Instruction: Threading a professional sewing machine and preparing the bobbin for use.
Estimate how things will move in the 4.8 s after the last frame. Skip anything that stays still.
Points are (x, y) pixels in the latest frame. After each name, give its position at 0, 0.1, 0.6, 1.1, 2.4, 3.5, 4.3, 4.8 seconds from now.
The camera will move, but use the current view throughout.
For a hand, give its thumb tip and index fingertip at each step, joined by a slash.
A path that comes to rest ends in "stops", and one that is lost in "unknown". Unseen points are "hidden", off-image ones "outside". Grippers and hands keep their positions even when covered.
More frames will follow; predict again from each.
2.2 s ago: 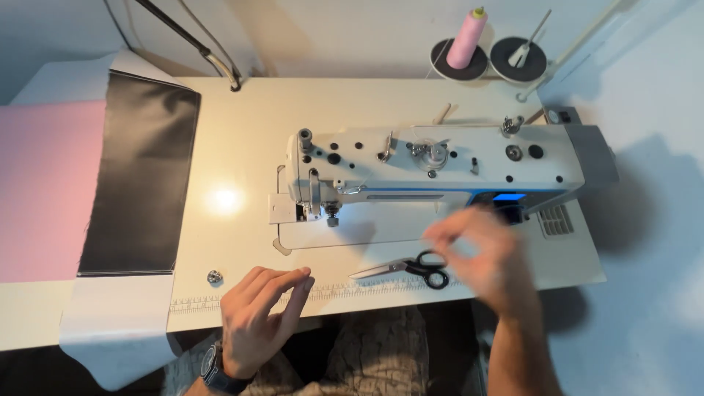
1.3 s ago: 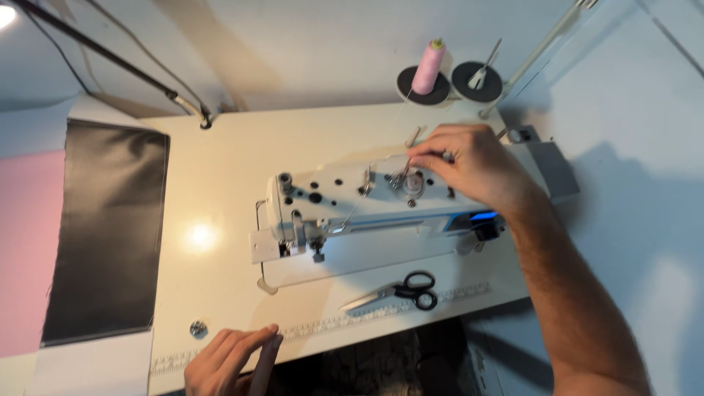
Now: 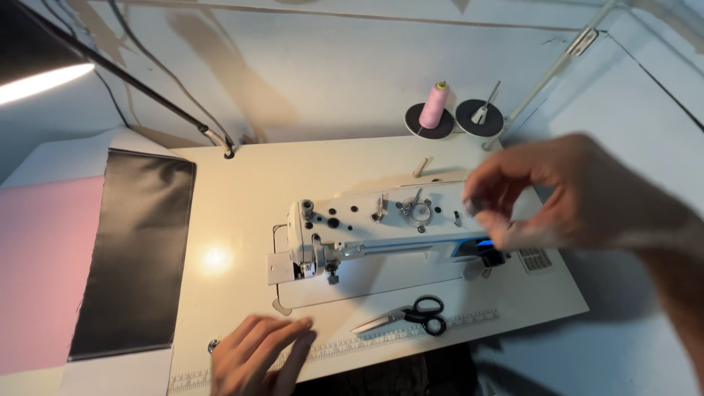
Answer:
small metal bobbin: (473, 206) (447, 239) (417, 292) (399, 278) (392, 300) (389, 283) (425, 200) (430, 202)
pink thread strand: hidden hidden hidden hidden hidden hidden (357, 233) (340, 253)
left hand: (312, 339)/(309, 324) (353, 320)/(354, 290) (361, 304)/(365, 300) (326, 339)/(326, 333) unknown
right hand: (490, 237)/(474, 209) (473, 262)/(449, 241) (426, 307)/(411, 291) (398, 297)/(404, 274) (392, 309)/(396, 297) (388, 296)/(392, 281) (444, 210)/(426, 197) (439, 208)/(438, 196)

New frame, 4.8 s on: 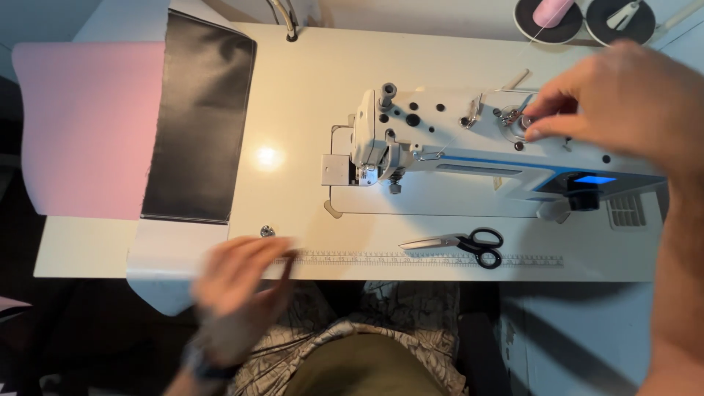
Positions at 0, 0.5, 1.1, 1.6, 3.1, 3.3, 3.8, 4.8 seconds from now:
pink thread strand: (407, 166) (384, 184) (372, 203) (383, 201) (468, 264) (473, 261) (487, 208) (534, 178)
left hand: (293, 253)/(286, 239) (377, 191)/(377, 181) (346, 205)/(349, 204) (380, 222)/(374, 221) (414, 228)/(419, 217) (418, 230)/(417, 224) (437, 214)/(442, 210) (452, 183)/(461, 168)
right hand: (539, 130)/(540, 114) (517, 244)/(523, 239) (397, 217)/(390, 211) (384, 202)/(381, 204) (577, 365)/(576, 370) (680, 370)/(688, 368) (550, 206)/(543, 196) (635, 195)/(638, 184)

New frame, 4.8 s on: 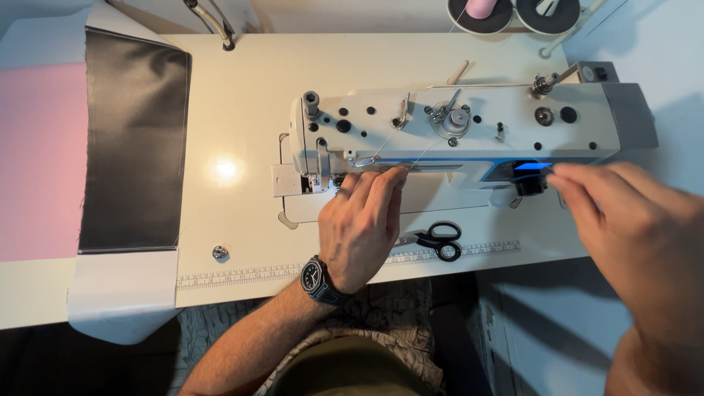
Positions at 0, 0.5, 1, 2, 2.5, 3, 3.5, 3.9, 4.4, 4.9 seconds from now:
pink thread strand: (473, 172) (424, 156) (437, 152) (472, 164) (429, 109) (466, 126) (464, 131) (445, 96) (440, 131) (422, 103)
left hand: (395, 183)/(401, 168) (395, 186)/(401, 170) (405, 184)/(405, 171) (423, 149)/(441, 112) (419, 163)/(419, 155) (433, 161)/(433, 152) (437, 128)/(435, 121) (430, 118)/(424, 111) (430, 134)/(426, 126) (420, 155)/(407, 127)
right hand: (569, 180)/(569, 170) (470, 131)/(447, 131) (598, 15)/(598, 7) (516, 217)/(520, 219) (435, 67)/(426, 61) (623, 19)/(605, 32) (494, 151)/(482, 145) (459, 75)/(494, 85) (462, 160)/(453, 152) (435, 96)/(438, 101)

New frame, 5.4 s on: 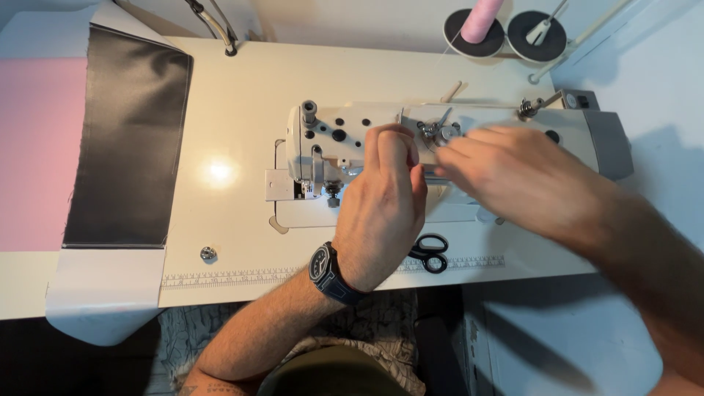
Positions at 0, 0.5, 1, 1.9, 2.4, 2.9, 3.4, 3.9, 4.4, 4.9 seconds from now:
pink thread strand: (429, 151) (432, 142) (427, 149) (417, 132) (433, 145) (416, 148) (432, 143) (438, 159) (439, 177) (422, 186)
left hand: (415, 171)/(406, 150) (407, 178)/(402, 154) (408, 177)/(402, 156) (399, 187)/(400, 161) (399, 188)/(400, 164) (394, 187)/(398, 168) (397, 191)/(397, 172) (403, 189)/(403, 176) (435, 205)/(442, 211) (403, 229)/(411, 216)
right hand: (447, 172)/(464, 172) (469, 146)/(475, 144) (474, 169)/(468, 169) (453, 118)/(438, 112) (492, 166)/(484, 158) (450, 154)/(436, 165) (500, 95)/(490, 91) (478, 188)/(481, 172) (408, 256)/(411, 266) (482, 132)/(448, 119)

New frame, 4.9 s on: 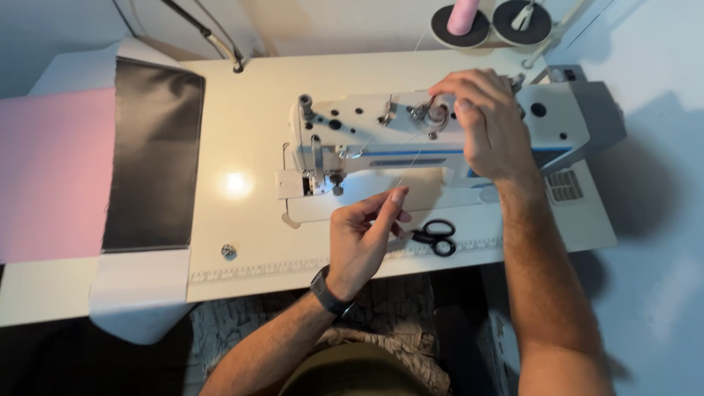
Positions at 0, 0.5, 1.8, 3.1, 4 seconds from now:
pink thread strand: (414, 163) (409, 165) (406, 195) (384, 160) (397, 164)
left hand: (400, 202)/(408, 192) (391, 203)/(391, 191) (381, 248)/(385, 245) (369, 216)/(346, 187) (370, 198)/(366, 189)
right hand: (460, 105)/(430, 100) (471, 113)/(444, 111) stops

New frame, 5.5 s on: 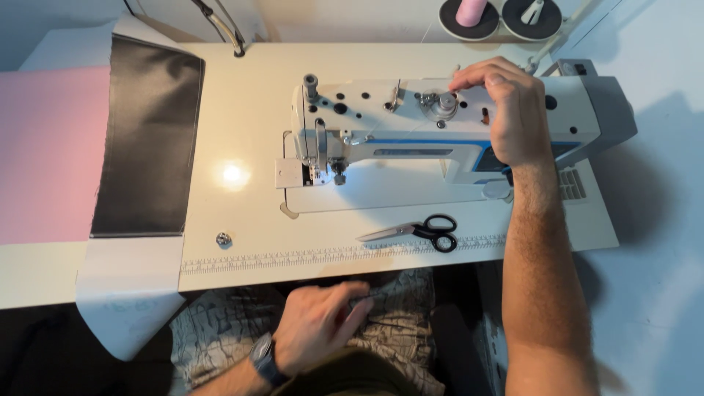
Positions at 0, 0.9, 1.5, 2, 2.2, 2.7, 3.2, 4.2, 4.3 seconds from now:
black-handled scissors: (416, 229) (411, 232) (426, 231) (410, 208) (436, 211) (463, 215) (455, 213) (454, 210) (448, 206)
pink thread strand: (391, 154) (377, 159) (368, 163) (405, 189) (430, 151) (455, 153) (454, 158) (452, 153) (450, 151)
left hand: (365, 305)/(363, 293) (305, 334)/(305, 326) (341, 180)/(339, 185) (388, 218)/(376, 227) (387, 236)/(373, 243) (329, 355)/(322, 351) (302, 360)/(297, 354) (301, 354)/(297, 346) (300, 353)/(298, 345)
right hand: (484, 83)/(455, 94) (426, 217)/(431, 212) (424, 246)/(430, 224) (398, 215)/(407, 203) (424, 222)/(431, 209) (448, 228)/(462, 206) (439, 223)/(450, 207) (438, 220)/(447, 205) (433, 219)/(441, 201)

